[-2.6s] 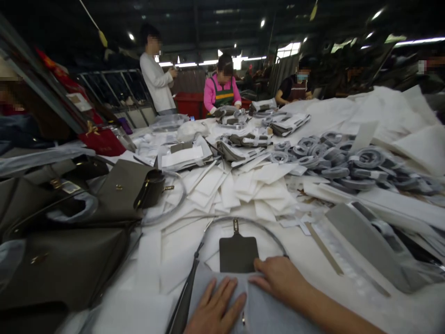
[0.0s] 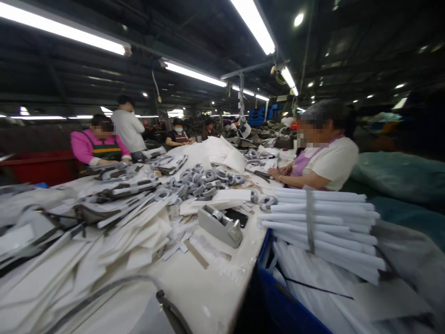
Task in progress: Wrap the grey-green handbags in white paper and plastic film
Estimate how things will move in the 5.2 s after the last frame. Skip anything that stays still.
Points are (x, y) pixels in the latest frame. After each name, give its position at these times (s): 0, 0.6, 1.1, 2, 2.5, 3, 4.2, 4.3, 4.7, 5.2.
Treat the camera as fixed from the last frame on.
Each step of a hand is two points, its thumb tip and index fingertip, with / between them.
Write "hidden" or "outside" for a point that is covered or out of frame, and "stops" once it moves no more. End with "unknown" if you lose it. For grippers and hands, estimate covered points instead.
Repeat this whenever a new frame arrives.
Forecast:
grey-green handbag: (160, 320) outside outside outside outside outside outside stops
translucent white wrapping sheet: (152, 321) (148, 330) outside outside outside outside outside stops

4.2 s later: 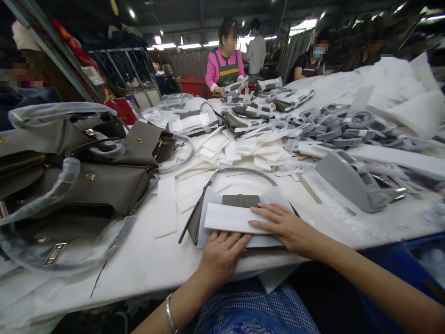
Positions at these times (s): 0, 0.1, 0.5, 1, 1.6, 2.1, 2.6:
white rectangular foam pad: (240, 219) (241, 219) (222, 213) (219, 216) (237, 223) (233, 219) (249, 225)
left hand: (243, 248)/(252, 234) (243, 248)/(252, 234) (242, 246)/(252, 234) (242, 248)/(250, 236) (243, 248)/(249, 234) (238, 245)/(250, 232) (261, 242)/(262, 213)
right hand: (273, 230)/(250, 224) (274, 230)/(250, 224) (244, 219)/(229, 194) (244, 223)/(232, 213) (268, 217)/(248, 211) (265, 220)/(248, 217) (271, 222)/(256, 221)

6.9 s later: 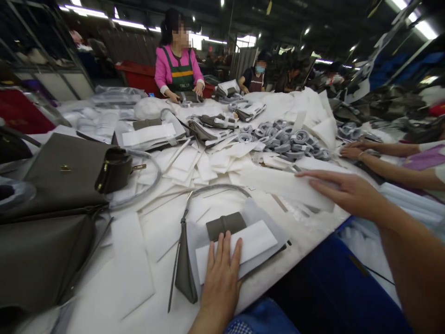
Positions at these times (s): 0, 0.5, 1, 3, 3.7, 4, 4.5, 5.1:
white rectangular foam pad: (289, 187) (222, 144) stops
white foam tube: hidden hidden hidden (383, 205) (273, 269) (253, 274) hidden hidden
left hand: (235, 270)/(240, 240) (235, 269)/(240, 237) (228, 273)/(239, 243) (229, 269)/(250, 254) (238, 271)/(248, 248) (235, 281)/(250, 251) (231, 273)/(249, 253) (249, 266)/(260, 248)
right hand: (309, 179)/(296, 173) (254, 259)/(238, 232) (253, 259)/(240, 241) (395, 211)/(397, 205) (264, 285)/(252, 282) (248, 280)/(240, 276) (271, 257)/(261, 252) (283, 257)/(278, 250)

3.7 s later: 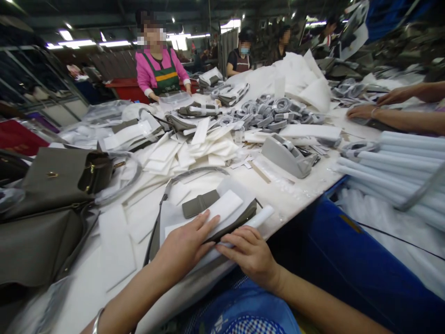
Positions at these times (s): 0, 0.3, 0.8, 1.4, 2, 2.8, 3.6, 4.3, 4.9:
grey-green handbag: (203, 218) (204, 217) (205, 214) (205, 216) (200, 218) (190, 213) (188, 211) (188, 205) (189, 207)
translucent white wrapping sheet: (206, 221) (206, 218) (208, 218) (207, 221) (199, 225) (175, 217) (172, 217) (172, 211) (174, 213)
white rectangular foam pad: (205, 220) (206, 217) (209, 220) (207, 223) (199, 228) (177, 225) (175, 222) (175, 217) (177, 216)
white foam tube: (240, 234) (222, 242) hidden hidden (243, 219) (214, 214) (214, 213) (215, 210) (217, 208)
translucent plastic film strip: hidden hidden hidden hidden hidden (283, 184) (283, 182) (284, 182) (274, 253)
left hand: (208, 241)/(217, 219) (205, 250)/(216, 220) (203, 244)/(219, 224) (220, 235)/(229, 217) (214, 239)/(226, 219) (199, 230)/(193, 213) (198, 228)/(192, 212) (198, 226)/(194, 209) (199, 224)/(196, 207)
right hand: (230, 249)/(217, 248) (218, 248)/(208, 244) (242, 225)/(226, 219) (253, 222)/(243, 214) (250, 212)/(246, 206) (296, 192)/(292, 190) (294, 189)/(293, 186) (292, 188)/(294, 189) (272, 234)/(269, 231)

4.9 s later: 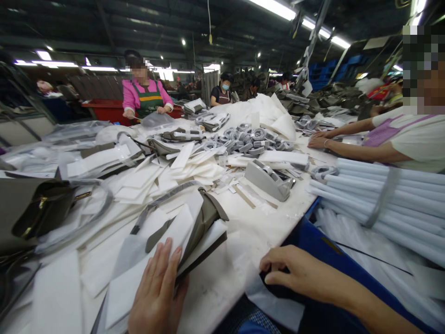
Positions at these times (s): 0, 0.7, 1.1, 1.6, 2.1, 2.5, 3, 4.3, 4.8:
grey-green handbag: (169, 246) (174, 250) (179, 252) (181, 259) stops
translucent white wrapping sheet: (149, 258) (169, 259) (180, 259) (182, 264) (181, 266) (182, 263) (187, 258) (183, 262) (183, 263)
white rectangular foam pad: (153, 263) (169, 261) (181, 261) (184, 270) (182, 273) (184, 269) (188, 264) (185, 266) (183, 268)
white foam tube: (202, 246) (215, 251) hidden hidden hidden hidden hidden hidden hidden
translucent plastic film strip: (268, 295) (251, 295) (243, 295) (245, 316) (252, 317) (252, 317) (253, 308) (238, 285) (238, 278)
left hand: (181, 269)/(178, 249) (187, 275)/(197, 253) (200, 276)/(209, 256) (207, 285)/(216, 264) (210, 281)/(213, 258) (214, 277)/(212, 254) (214, 276)/(215, 253) (216, 279)/(219, 254) (213, 281)/(218, 254)

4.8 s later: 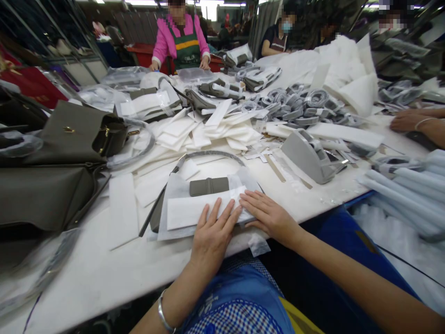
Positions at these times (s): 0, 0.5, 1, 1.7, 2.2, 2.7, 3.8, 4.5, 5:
translucent plastic film strip: (253, 232) (255, 235) (255, 233) (257, 240) (253, 242) (256, 241) (246, 207) stops
left hand: (231, 226)/(241, 207) (247, 223)/(247, 208) (244, 225)/(251, 212) (241, 225)/(251, 212) (241, 223)/(251, 211) (242, 225)/(253, 214) (239, 224)/(244, 213) (235, 222)/(245, 212) (234, 221)/(243, 211)
right hand: (246, 220)/(238, 201) (249, 221)/(241, 205) (237, 192)/(231, 184) (274, 259)/(268, 237) (267, 252)/(255, 251) (272, 250)/(261, 252) (242, 192)/(245, 190) (319, 142)/(322, 152) (365, 160)/(364, 166)

